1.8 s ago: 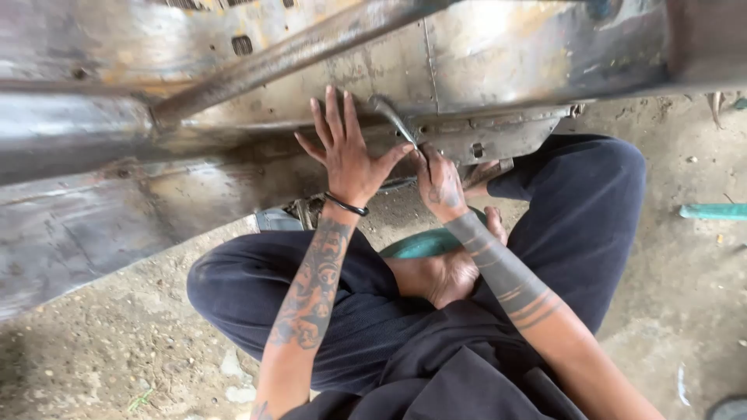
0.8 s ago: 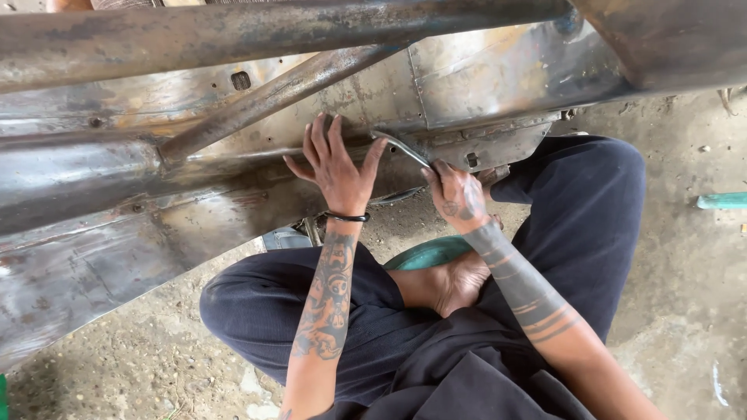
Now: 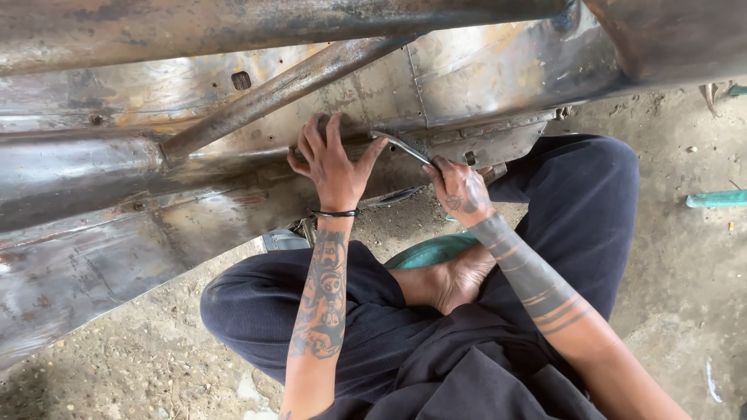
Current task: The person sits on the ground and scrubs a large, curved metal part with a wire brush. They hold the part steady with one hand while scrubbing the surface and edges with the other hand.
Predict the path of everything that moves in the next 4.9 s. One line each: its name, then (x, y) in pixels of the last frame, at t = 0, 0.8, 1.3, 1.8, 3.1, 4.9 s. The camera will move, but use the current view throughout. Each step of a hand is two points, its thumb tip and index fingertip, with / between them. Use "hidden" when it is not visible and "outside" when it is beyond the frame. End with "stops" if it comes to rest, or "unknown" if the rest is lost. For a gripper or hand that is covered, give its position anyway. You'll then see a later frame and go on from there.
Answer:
wire brush with red handle: (428, 163) (449, 169) (467, 174) (394, 167) (471, 169) (450, 149)
left hand: (386, 141)/(339, 115) (408, 151)/(343, 113) (385, 173)/(347, 121) (307, 171)/(274, 136) (189, 83)/(211, 110) unknown
right hand: (425, 168)/(432, 172) (448, 177)/(459, 179) (464, 180)/(479, 187) (395, 168)/(400, 170) (475, 178)/(481, 177) (447, 157)/(464, 146)

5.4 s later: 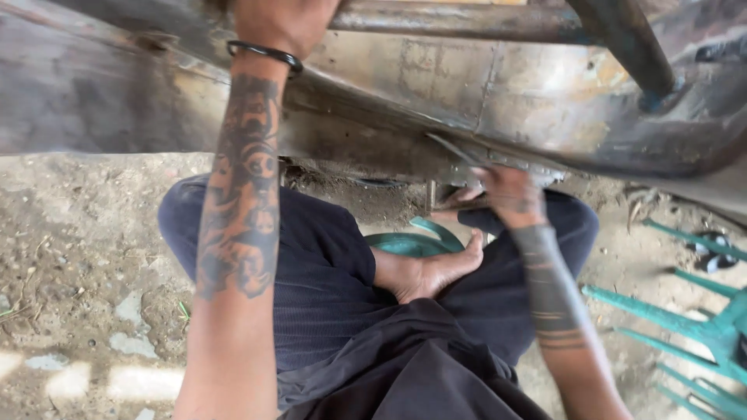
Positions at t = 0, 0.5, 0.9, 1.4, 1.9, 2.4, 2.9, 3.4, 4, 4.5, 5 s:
wire brush with red handle: (479, 167) (518, 177) (516, 182) (680, 243) (603, 207) (557, 202) (585, 201) (534, 189) (571, 190) (575, 193) (535, 195)
right hand: (477, 173)/(495, 175) (524, 181)/(533, 191) (518, 185)/(519, 185) (662, 240)/(656, 237) (585, 205)/(582, 201) (554, 199)/(548, 195) (571, 193)/(570, 190) (529, 182)/(518, 182) (564, 183)/(556, 180) (561, 185)/(555, 183) (530, 187)/(524, 189)

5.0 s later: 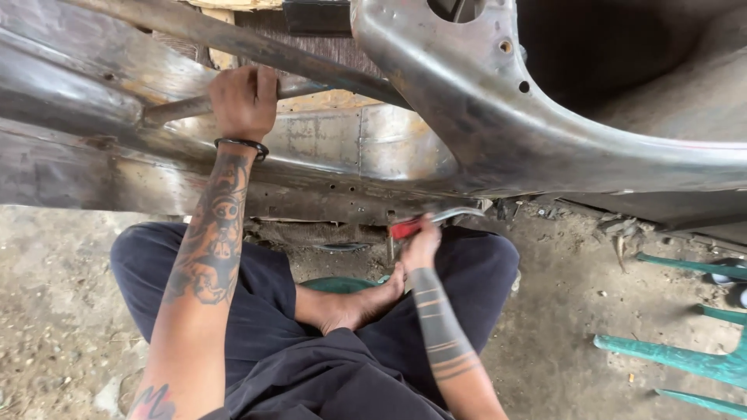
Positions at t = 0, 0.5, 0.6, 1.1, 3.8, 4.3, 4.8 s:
wire brush with red handle: (434, 218) (417, 217) (451, 212) (463, 216) (417, 217) stops
right hand: (429, 212)/(422, 214) (418, 213)/(413, 212) (443, 207)/(441, 204) (451, 207)/(450, 204) (412, 214)/(402, 212) stops

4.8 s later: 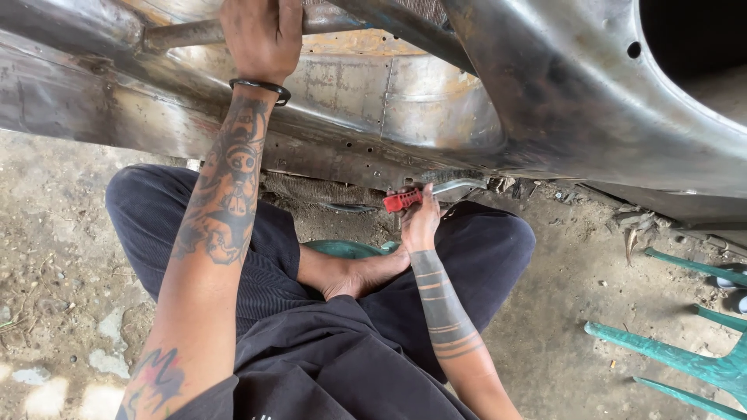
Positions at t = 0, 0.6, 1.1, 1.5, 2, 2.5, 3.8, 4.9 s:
wire brush with red handle: (434, 189) (425, 188) (451, 188) (379, 197) (473, 194) (470, 187) (475, 190) (474, 194)
left hand: outside outside/(283, 33) outside/(280, 34) outside/(282, 34) outside/(283, 35) outside/(282, 33) outside/(277, 29) outside/(286, 13)
right hand: (432, 186)/(419, 184) (420, 185)/(406, 181) (447, 183)/(435, 180) (373, 198)/(366, 203) (465, 186)/(461, 186) (463, 183)/(452, 192) (458, 188)/(449, 192) (486, 202)/(475, 183)

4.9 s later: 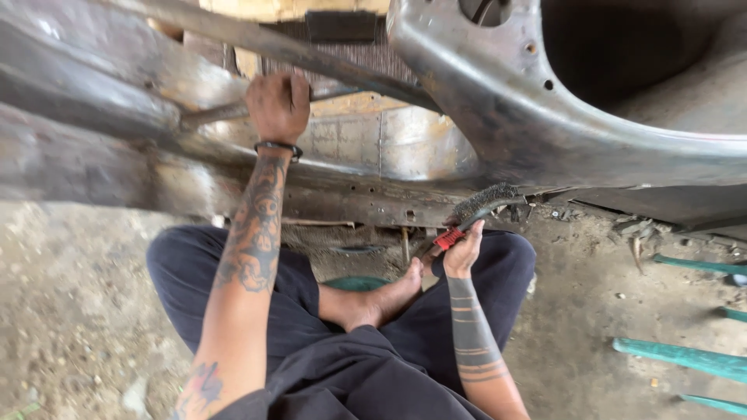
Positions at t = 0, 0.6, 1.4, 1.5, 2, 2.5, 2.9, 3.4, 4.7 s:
wire brush with red handle: (472, 219) (476, 227) (470, 226) (469, 226) (471, 226) (474, 228) (472, 242) (480, 254) (471, 224)
left hand: (297, 72)/(298, 95) (297, 73)/(296, 103) (294, 74)/(298, 105) (293, 74)/(298, 105) (294, 71)/(299, 104) (296, 72)/(298, 104) (292, 82)/(301, 96) (314, 129)/(292, 89) (433, 106)/(415, 85)
right hand: (483, 225)/(471, 209) (490, 230)/(454, 233) (475, 228)/(450, 237) (475, 228)/(450, 237) (475, 228)/(452, 238) (478, 228)/(456, 238) (471, 246)/(450, 248) (484, 258)/(449, 261) (485, 230)/(458, 245)

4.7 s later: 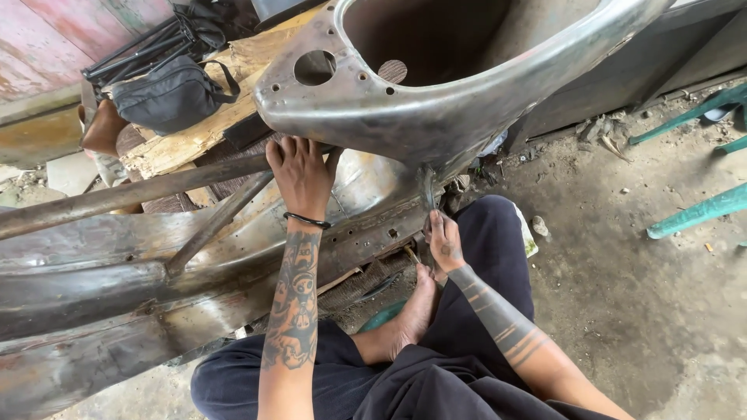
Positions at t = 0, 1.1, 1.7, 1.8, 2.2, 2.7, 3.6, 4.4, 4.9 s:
wire brush with red handle: (432, 210) (437, 207) (437, 204) (438, 204) (454, 210) (450, 207) (456, 205) (440, 205) (434, 202)
right hand: (445, 208)/(434, 232) (444, 206)/(435, 228) (443, 207)/(436, 227) (444, 205)/(436, 225) (457, 211)/(450, 231) (446, 209)/(443, 220) (454, 208)/(453, 222) (443, 209)/(438, 232) (429, 208)/(431, 217)

